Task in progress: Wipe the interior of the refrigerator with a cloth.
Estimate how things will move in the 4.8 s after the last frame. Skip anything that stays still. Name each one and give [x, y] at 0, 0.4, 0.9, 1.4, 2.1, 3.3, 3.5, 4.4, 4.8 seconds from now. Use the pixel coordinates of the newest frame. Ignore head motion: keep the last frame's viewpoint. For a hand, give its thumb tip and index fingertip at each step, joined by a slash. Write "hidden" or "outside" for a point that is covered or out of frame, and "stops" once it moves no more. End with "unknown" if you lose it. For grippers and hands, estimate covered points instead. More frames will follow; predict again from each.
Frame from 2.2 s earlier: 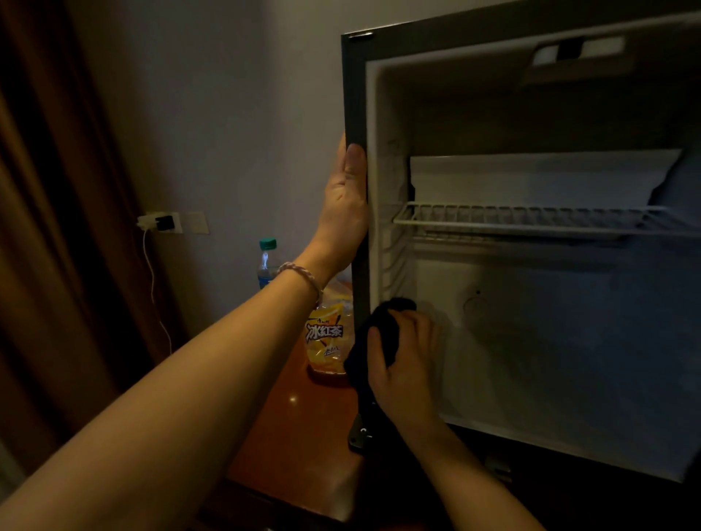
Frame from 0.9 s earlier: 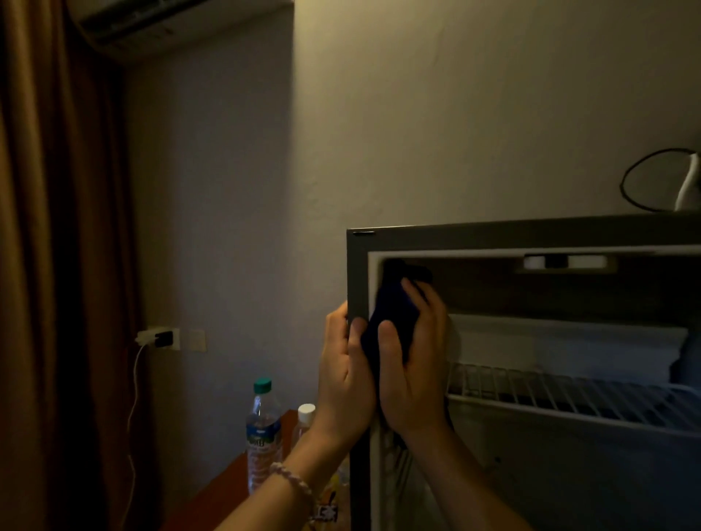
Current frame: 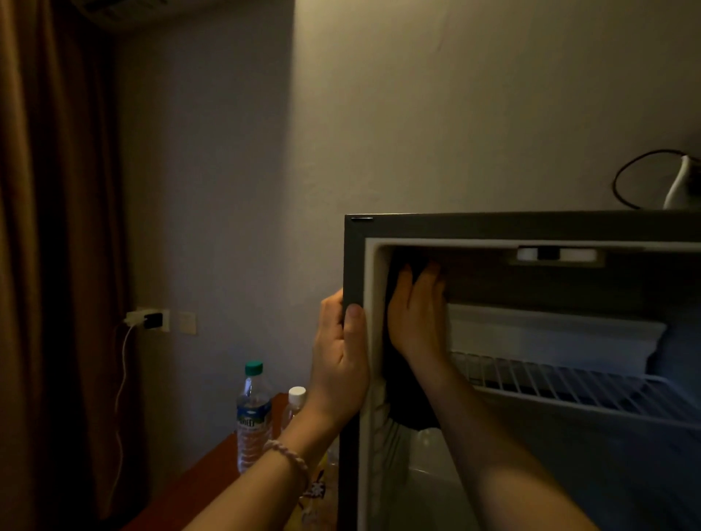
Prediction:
dark cleaning cloth: [404, 356] [395, 339] [398, 338] [408, 352] [406, 352] [408, 347] [411, 346] [410, 350] [415, 345]
left hand: [356, 302]/[364, 298] [357, 306]/[365, 298] [354, 312]/[362, 301] [355, 313]/[360, 296] [354, 313]/[360, 299] [369, 320]/[354, 286] [369, 321]/[354, 288] stops
right hand: [408, 267]/[420, 259] [398, 288]/[398, 288] [403, 269]/[408, 256] [410, 284]/[412, 291] [410, 265]/[410, 257] [408, 277]/[419, 263] [407, 269]/[420, 262] [405, 258]/[414, 260] [411, 256]/[416, 267]

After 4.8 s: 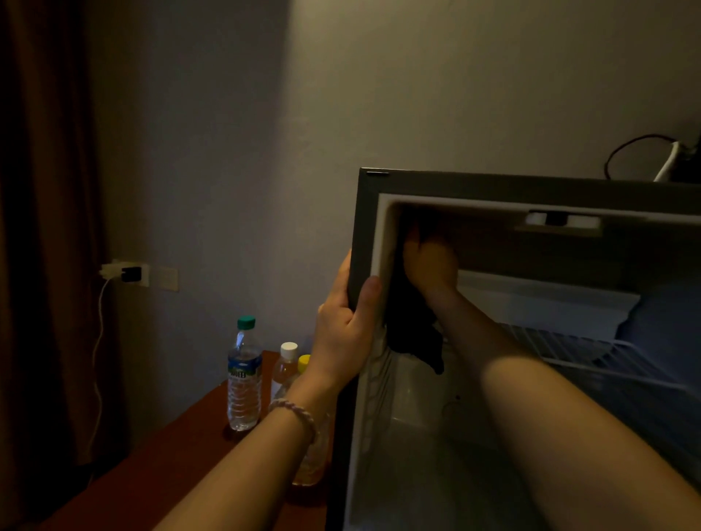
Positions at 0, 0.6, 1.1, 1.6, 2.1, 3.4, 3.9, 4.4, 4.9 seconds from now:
dark cleaning cloth: [410, 307] [415, 297] [444, 299] [437, 280] [424, 281] [426, 260] [439, 246] [436, 246] [500, 256]
left hand: [377, 279]/[358, 251] [376, 276]/[357, 248] [375, 282]/[361, 254] [377, 279]/[360, 261] [378, 279]/[360, 256] [378, 281]/[360, 255] [377, 282]/[360, 254] [388, 295]/[359, 253] [387, 296]/[362, 254]
right hand: [413, 219]/[415, 232] [422, 247]/[442, 222] [420, 264]/[412, 247] [439, 284]/[430, 258] [415, 260]/[417, 241] [410, 262]/[414, 234] [423, 258]/[417, 244] [420, 265]/[418, 242] [496, 268]/[499, 253]

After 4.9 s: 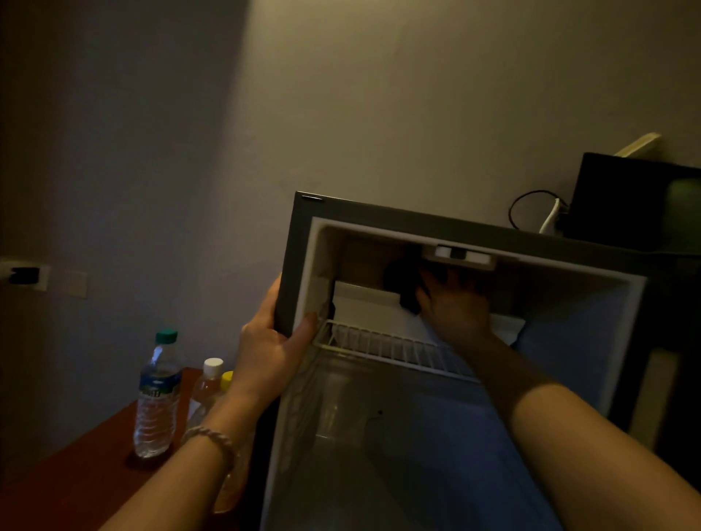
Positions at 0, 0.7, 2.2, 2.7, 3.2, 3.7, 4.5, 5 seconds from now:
dark cleaning cloth: [422, 281] [396, 278] [416, 277] [390, 272] [476, 289] [378, 277] [427, 290] [438, 291]
right hand: [417, 292]/[422, 278] [370, 282]/[381, 258] [408, 284]/[408, 270] [389, 284]/[381, 270] [465, 299]/[464, 280] [355, 286]/[357, 255] [403, 286]/[405, 278] [416, 289]/[421, 278]

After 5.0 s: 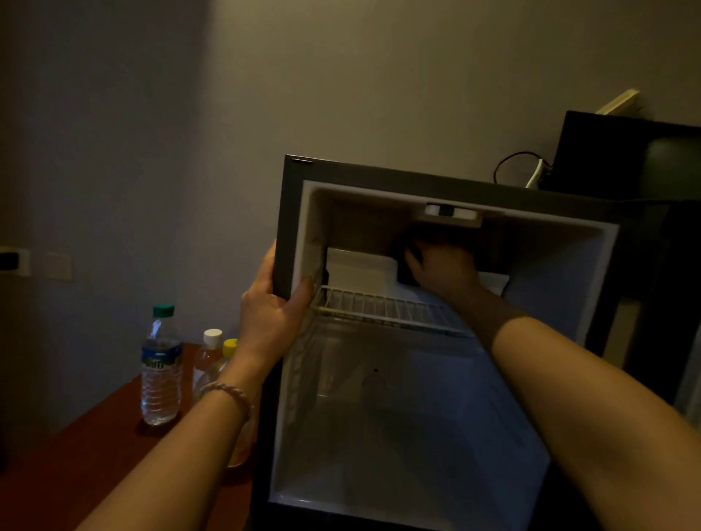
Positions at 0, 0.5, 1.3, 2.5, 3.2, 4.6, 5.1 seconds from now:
dark cleaning cloth: [427, 252] [364, 243] [457, 258] [447, 257] [372, 237] [378, 247] [415, 259]
left hand: [312, 276]/[286, 237] [311, 278]/[285, 236] [310, 281]/[285, 252] [310, 279]/[287, 258] stops
right hand: [406, 251]/[410, 241] [346, 247]/[347, 232] [428, 255]/[437, 243] [424, 263]/[433, 250] [330, 252]/[330, 216] [335, 255]/[347, 221] [384, 266]/[390, 239]

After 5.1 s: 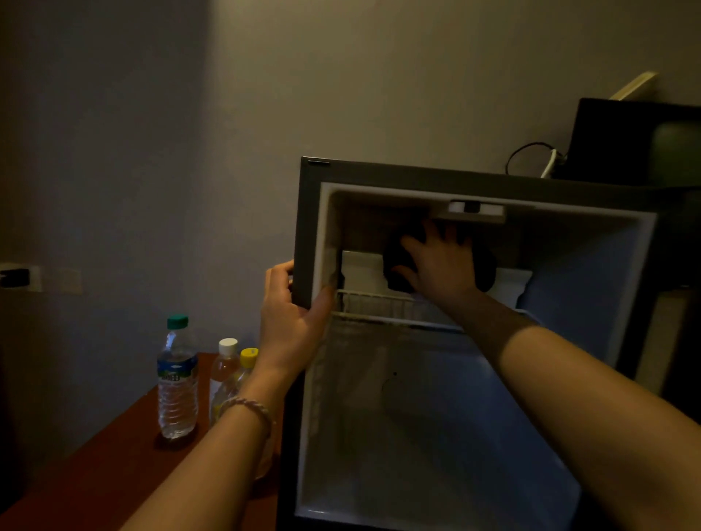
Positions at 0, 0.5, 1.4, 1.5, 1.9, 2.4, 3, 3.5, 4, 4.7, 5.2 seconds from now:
dark cleaning cloth: [433, 258] [498, 265] [459, 256] [419, 255] [443, 267] [489, 281] [490, 277] [473, 283] [397, 265] [380, 268] [369, 270]
right hand: [401, 267]/[406, 239] [479, 282]/[485, 255] [453, 254]/[489, 255] [414, 249]/[447, 250] [450, 250]/[479, 252] [457, 274]/[504, 259] [470, 271]/[521, 260] [485, 260]/[518, 260] [400, 244]/[418, 257] unknown

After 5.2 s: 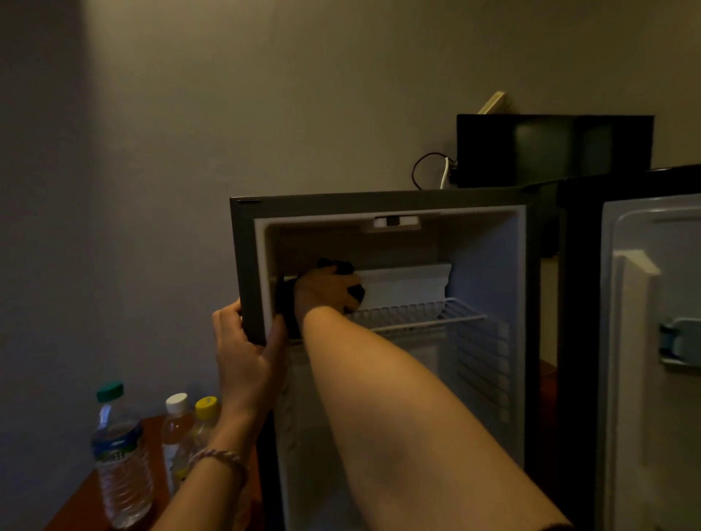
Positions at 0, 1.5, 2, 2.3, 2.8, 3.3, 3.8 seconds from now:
dark cleaning cloth: [312, 290] [307, 292] [306, 295] [305, 296] [304, 299] [320, 307] [315, 329]
right hand: [334, 265]/[355, 277] [319, 261]/[339, 275] unknown

